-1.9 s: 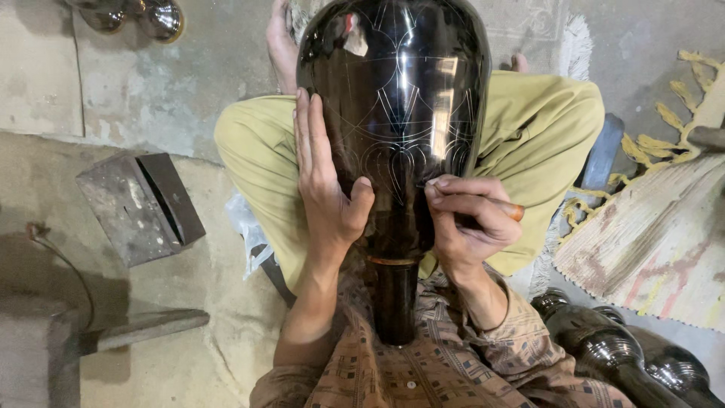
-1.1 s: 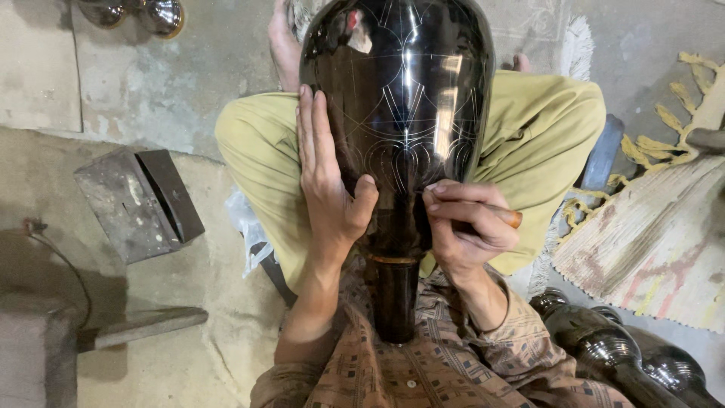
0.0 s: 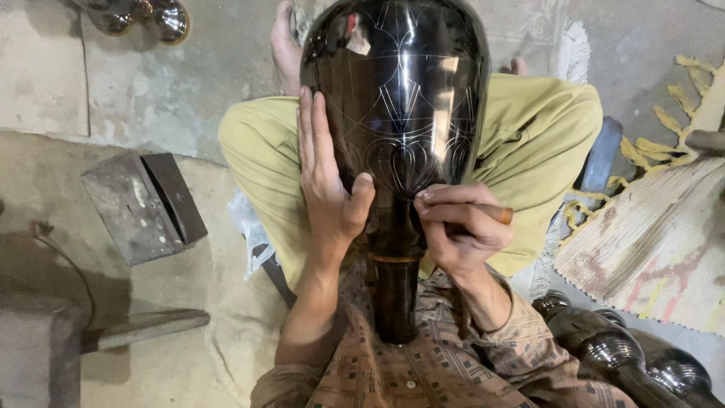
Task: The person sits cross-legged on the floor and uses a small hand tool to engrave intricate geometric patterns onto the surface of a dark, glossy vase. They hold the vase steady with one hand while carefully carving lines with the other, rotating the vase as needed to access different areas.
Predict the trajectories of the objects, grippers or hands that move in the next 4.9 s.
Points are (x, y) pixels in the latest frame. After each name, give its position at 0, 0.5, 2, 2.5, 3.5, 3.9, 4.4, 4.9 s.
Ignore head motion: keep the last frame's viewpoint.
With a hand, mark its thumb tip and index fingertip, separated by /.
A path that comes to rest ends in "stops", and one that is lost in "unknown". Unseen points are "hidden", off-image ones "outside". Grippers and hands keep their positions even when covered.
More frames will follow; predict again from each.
engraving tool with orange wooden handle: (478, 210) (531, 394) (604, 227) (584, 178) (515, 184) (554, 179) (551, 180) (606, 198)
left hand: (367, 172)/(314, 102) (370, 168)/(315, 100) (367, 165)/(313, 89) (368, 170)/(314, 89) (330, 144)/(304, 84) (333, 150)/(294, 82) (340, 149)/(302, 79) (348, 152)/(307, 80)
right hand: (425, 207)/(429, 211) outside (565, 224)/(556, 214) (543, 184)/(561, 182) (476, 188)/(492, 142) (514, 176)/(531, 137) (515, 175)/(527, 144) (585, 198)/(596, 178)

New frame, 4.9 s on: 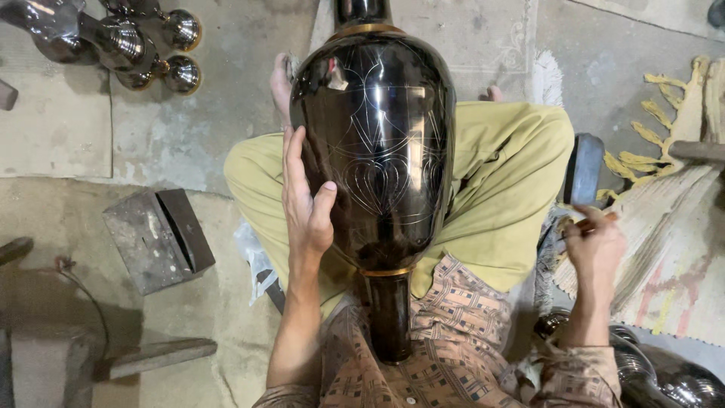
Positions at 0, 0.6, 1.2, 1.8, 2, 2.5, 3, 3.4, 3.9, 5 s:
large glossy black vase with gold bands: (375, 148) (376, 152) (377, 157) (376, 159) (374, 158) (374, 162) (374, 160) (387, 174) (398, 169) (397, 166)
dark metal divider compass: hidden hidden (547, 253) (565, 259) (613, 249) (527, 158) (471, 127) (487, 156) (517, 191) (531, 194)
left hand: (331, 183)/(296, 127) (339, 186)/(306, 121) (339, 186)/(306, 123) (340, 181)/(302, 121) (337, 182)/(301, 122) (342, 181)/(296, 124) (333, 172)/(287, 109) (350, 188)/(302, 124) (412, 206)/(378, 148) (423, 215)/(403, 162)
right hand: (569, 225)/(576, 206) (517, 248)/(532, 237) (526, 250)/(543, 240) (563, 261)/(578, 247) (621, 253)/(622, 229) (551, 140)/(504, 147) (450, 127)/(460, 133) (465, 163)/(471, 156) (496, 209)/(516, 148) (523, 215)/(524, 161)

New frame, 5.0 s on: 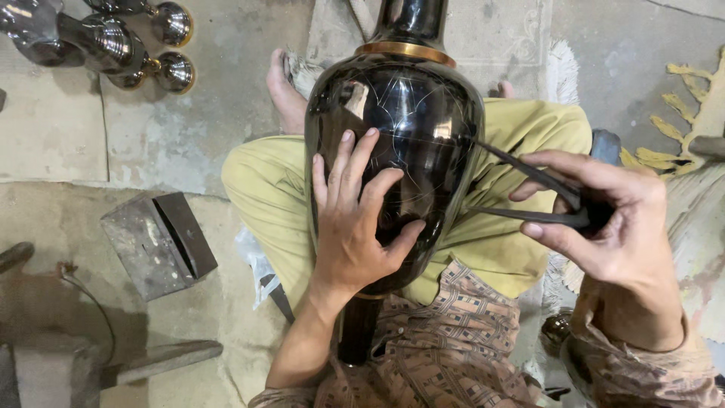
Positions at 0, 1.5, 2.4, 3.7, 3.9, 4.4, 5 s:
large glossy black vase with gold bands: (391, 170) (389, 165) (392, 182) stops
dark metal divider compass: (542, 198) (568, 191) (518, 181) stops
left hand: (421, 222)/(397, 168) (304, 168)/(292, 113) (334, 167)/(307, 112) (445, 225)/(462, 171) stops
right hand: (532, 222)/(534, 161) (529, 198)/(531, 175) (485, 188)/(492, 176) (515, 203)/(533, 144) (511, 206)/(529, 146) stops

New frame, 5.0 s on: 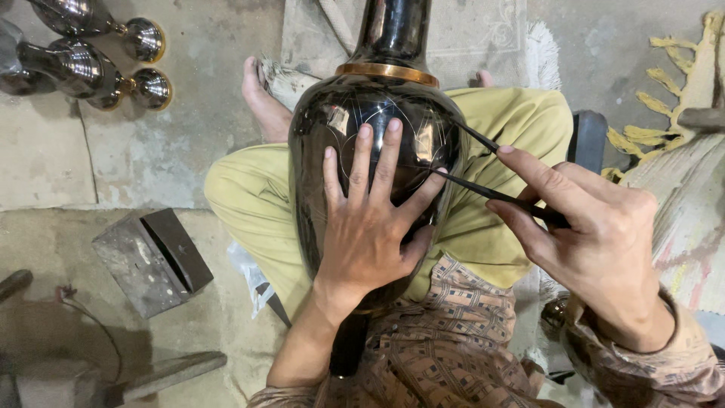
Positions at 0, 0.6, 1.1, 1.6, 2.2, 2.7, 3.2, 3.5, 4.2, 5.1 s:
dark metal divider compass: (504, 179) (458, 172) (478, 194) (484, 191) (454, 193) (448, 192) (446, 193) (446, 194) (443, 198) (456, 199)
left hand: (432, 225)/(445, 170) (381, 217)/(360, 162) (461, 217)/(511, 143) (482, 189)/(503, 157) (350, 230)/(355, 124) (366, 228)/(376, 154) (400, 221)/(397, 201) (402, 219)/(396, 203) (380, 228)/(379, 145) (378, 231)/(385, 152)
right hand: (494, 209)/(507, 146) (530, 204)/(468, 166) (512, 215)/(479, 200) (517, 220)/(484, 204) (470, 240)/(455, 198) (463, 243)/(448, 201) (455, 238)/(449, 203) (456, 237)/(442, 202) (453, 235)/(441, 206) (498, 222)/(455, 202)

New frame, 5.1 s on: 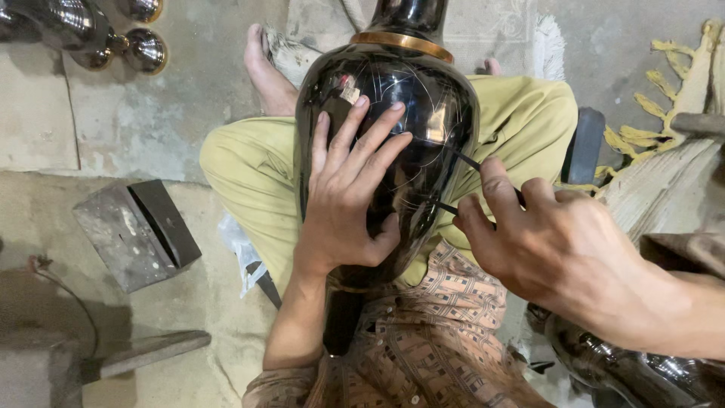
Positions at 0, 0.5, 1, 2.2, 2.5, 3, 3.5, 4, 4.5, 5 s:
right hand: (510, 214)/(468, 191) (486, 214)/(448, 185) (501, 218)/(438, 184) (518, 218)/(464, 199) (513, 214)/(462, 199) (487, 234)/(479, 167) (486, 229)/(478, 167) (482, 224)/(478, 173) (499, 207)/(490, 166) (494, 209)/(482, 168)

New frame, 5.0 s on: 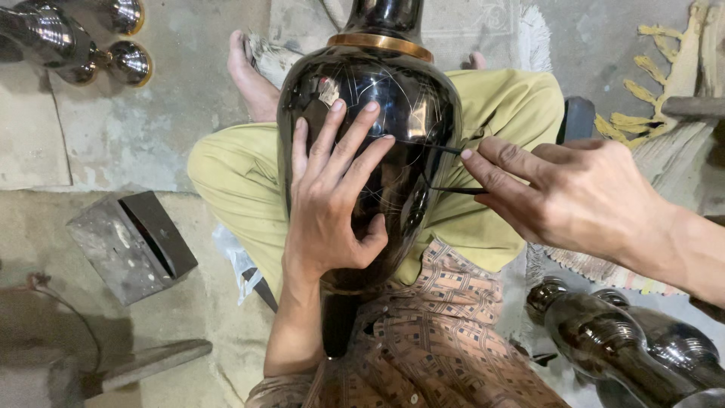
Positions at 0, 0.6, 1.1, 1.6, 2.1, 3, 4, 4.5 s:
large glossy black vase with gold bands: (367, 167) (375, 167) (373, 176) (379, 180) (385, 186) (382, 187) (382, 180) (378, 169)
dark metal divider compass: (466, 172) (488, 182) (482, 127) (508, 138) (534, 167) (508, 198) (488, 157) (481, 156)
left hand: (373, 219)/(388, 139) (385, 209)/(380, 133) (298, 174)/(277, 106) (288, 180)/(298, 111) (371, 202)/(307, 122) (436, 234)/(452, 185) (436, 225)/(445, 179) (431, 223)/(441, 178)
right hand: (483, 200)/(468, 159) (503, 215)/(487, 163) (478, 122)/(457, 119) (491, 140)/(486, 129) (506, 171)/(503, 151) (504, 222)/(509, 171) (494, 192)/(465, 132) (490, 186)/(456, 133)

